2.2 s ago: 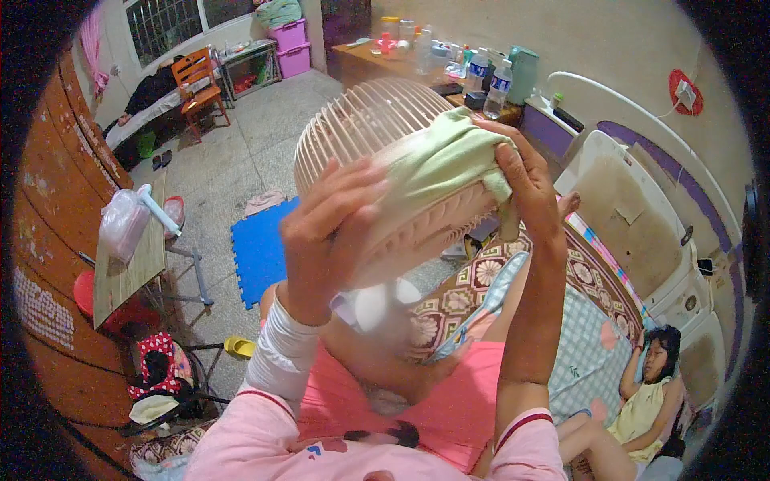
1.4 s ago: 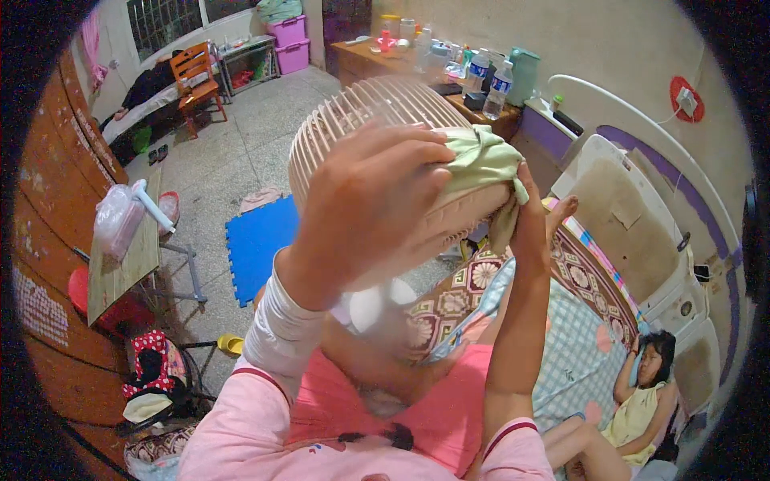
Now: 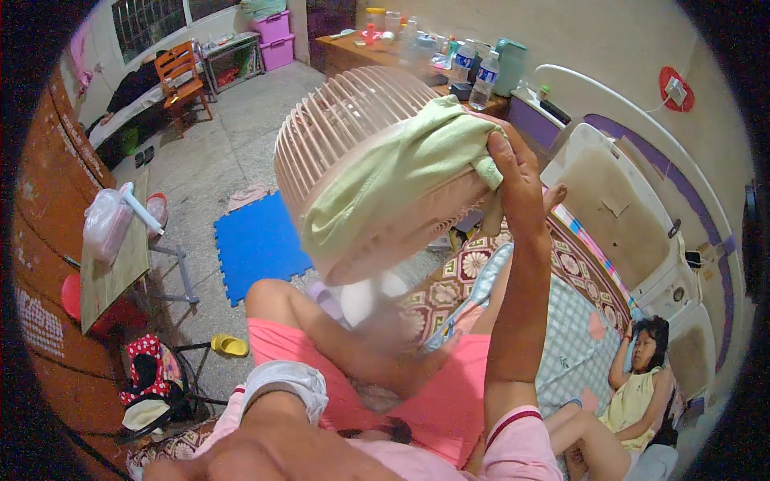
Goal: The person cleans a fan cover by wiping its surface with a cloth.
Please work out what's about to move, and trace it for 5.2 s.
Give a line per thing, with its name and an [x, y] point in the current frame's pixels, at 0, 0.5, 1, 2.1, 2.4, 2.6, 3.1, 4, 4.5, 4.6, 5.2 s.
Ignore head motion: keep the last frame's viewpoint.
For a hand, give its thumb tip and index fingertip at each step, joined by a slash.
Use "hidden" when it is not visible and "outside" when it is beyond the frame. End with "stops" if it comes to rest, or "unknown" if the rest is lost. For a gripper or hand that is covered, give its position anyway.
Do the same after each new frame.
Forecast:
light green cloth: [411, 161] [419, 165] [408, 164] [416, 172] [425, 173] [426, 174] [422, 177] [422, 175] stops
right hand: [494, 133]/[470, 119] [502, 138]/[480, 122] [499, 134]/[473, 117] [506, 134]/[482, 120] [516, 140]/[495, 124] [517, 142]/[497, 126] [519, 139]/[491, 125] [515, 139]/[491, 123] [513, 142]/[489, 127] [515, 140]/[491, 125] [509, 140]/[486, 126]

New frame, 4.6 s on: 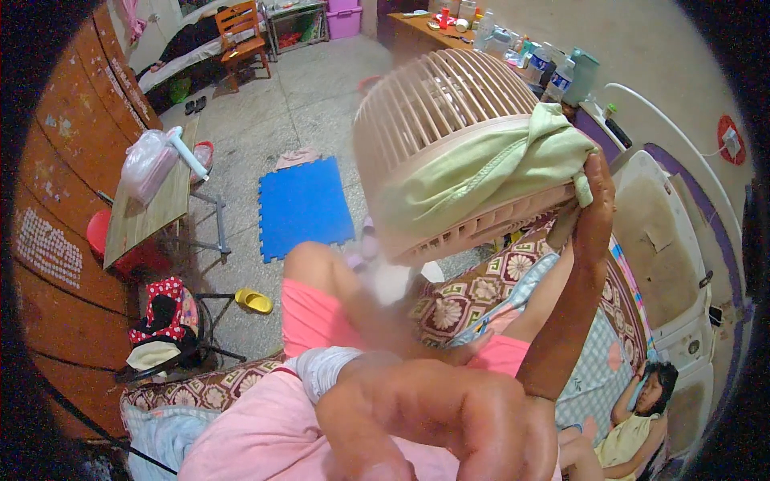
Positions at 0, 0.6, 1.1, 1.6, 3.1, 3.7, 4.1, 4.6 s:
light green cloth: [496, 167] [492, 165] [499, 170] [535, 156] [521, 157] [531, 148] [535, 151] [511, 159]
left hand: outside [304, 474]/outside outside/[452, 475] [477, 196]/[486, 167] [434, 203]/[431, 189] [457, 169]/[464, 153] [465, 174]/[475, 162] [414, 222]/[409, 210]
right hand: [593, 154]/[570, 133] [587, 153]/[564, 134] [596, 157]/[575, 138] [592, 156]/[567, 136] [587, 153]/[559, 123] [578, 152]/[558, 133] [586, 157]/[563, 143] [574, 145]/[551, 116]

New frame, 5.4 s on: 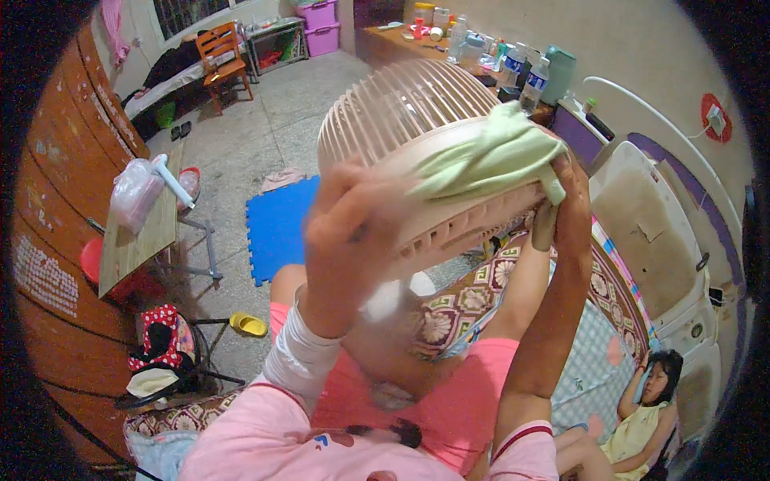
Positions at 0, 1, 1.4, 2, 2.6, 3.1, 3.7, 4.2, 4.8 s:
light green cloth: [491, 155] [444, 160] [449, 160] [470, 154] [496, 149] [441, 151] [512, 151] [445, 154] [504, 150]
left hand: [405, 202]/[398, 191] outside/[479, 477] outside [387, 224]/[393, 201] [422, 171]/[433, 166] [351, 236]/[352, 227] [459, 164]/[474, 153] [346, 232]/[348, 225] [441, 165]/[454, 154]
right hand: [560, 149]/[535, 128] [525, 142]/[507, 114] [529, 144]/[507, 116] [527, 143]/[507, 116] [547, 159]/[527, 145] [507, 143]/[494, 106] [564, 169]/[531, 155] [525, 142]/[506, 113] [561, 179]/[534, 165]

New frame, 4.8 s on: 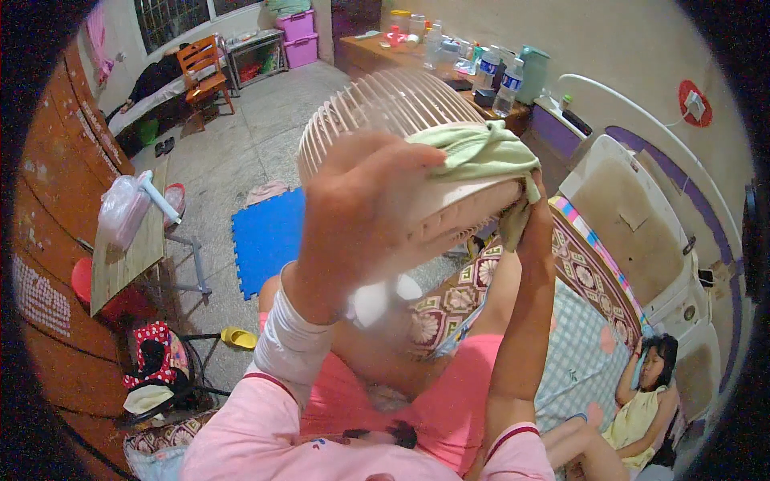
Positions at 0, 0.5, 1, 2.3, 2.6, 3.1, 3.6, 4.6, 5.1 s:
light green cloth: [479, 150] [431, 145] [498, 129] stops
pale pink electric fan: [409, 172] [406, 168] [422, 165] [421, 173] [422, 174] [425, 174] [423, 173] [425, 168] [426, 166]
left hand: [416, 167]/[429, 156] [338, 220]/[339, 202] [482, 198]/[500, 157] [460, 188]/[485, 151] unknown
right hand: [538, 175]/[512, 164] [510, 138]/[489, 115] [513, 248]/[506, 204] [528, 180]/[529, 172] [526, 181]/[526, 173] [530, 182]/[530, 172] [530, 183]/[531, 173] [523, 180]/[526, 169] [523, 178]/[527, 167]

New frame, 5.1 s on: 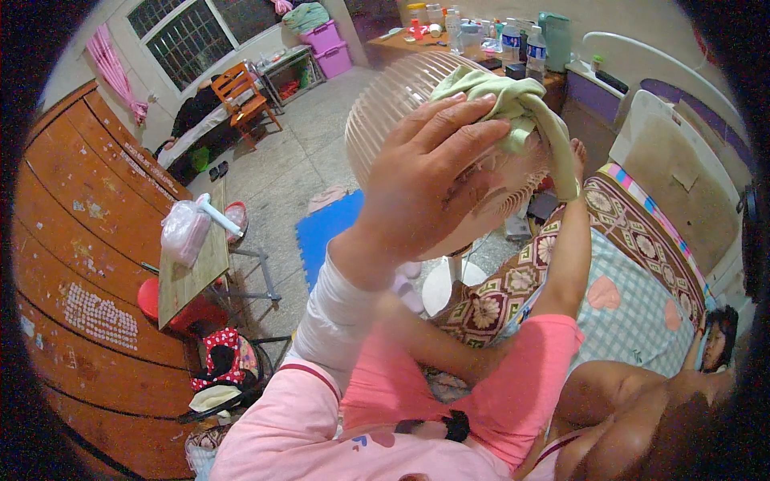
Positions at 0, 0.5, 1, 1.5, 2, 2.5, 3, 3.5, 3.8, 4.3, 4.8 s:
light green cloth: [509, 97] [508, 104] [510, 104] [512, 105] [504, 102] [503, 107] [480, 110] [482, 119] [460, 135] [496, 121] [495, 115]
pale pink electric fan: [446, 152] [443, 159] [444, 159] [446, 160] [440, 157] [439, 161] [421, 164] [441, 160] [439, 156] [450, 157] [437, 162]
right hand: [573, 151]/[575, 139] [570, 153]/[570, 142] [571, 154]/[570, 145] [577, 157]/[574, 151] [573, 161]/[569, 158] [566, 188]/[564, 187] [670, 412]/[671, 392] [528, 141]/[511, 97] [528, 124]/[522, 113] [558, 107]/[547, 108] [560, 134]/[544, 131]

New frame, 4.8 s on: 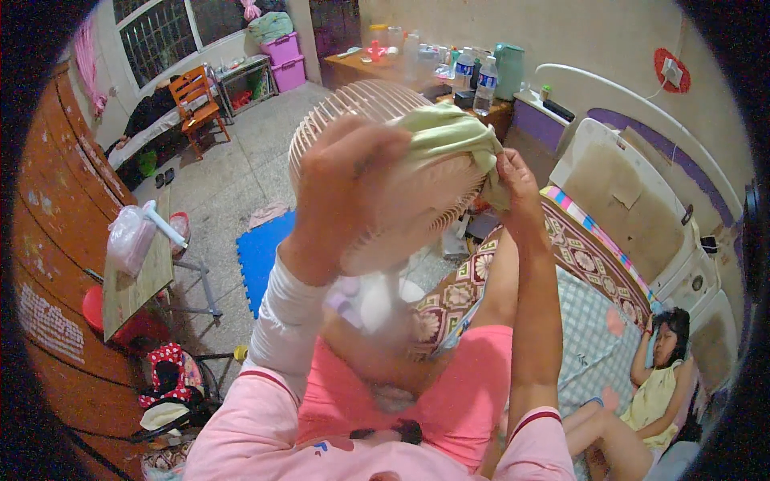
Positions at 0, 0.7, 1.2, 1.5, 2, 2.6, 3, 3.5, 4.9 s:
light green cloth: [445, 136] [431, 127] [426, 132] [394, 149] [442, 135] [395, 150] [421, 139] [425, 143] [402, 150]
left hand: [393, 150]/[398, 140] [372, 154]/[377, 142] [354, 151]/[360, 146] [311, 221]/[316, 213] [389, 145]/[392, 138] [318, 220]/[319, 217] [346, 185]/[344, 177] [359, 170]/[356, 166] [324, 221]/[320, 223]
right hand: [504, 155]/[490, 153] [495, 138]/[482, 145] [494, 143]/[479, 151] [478, 124]/[470, 129] [502, 160]/[485, 157] [478, 124]/[466, 130] [490, 138]/[472, 141] [492, 158]/[473, 151] [488, 123]/[470, 129]

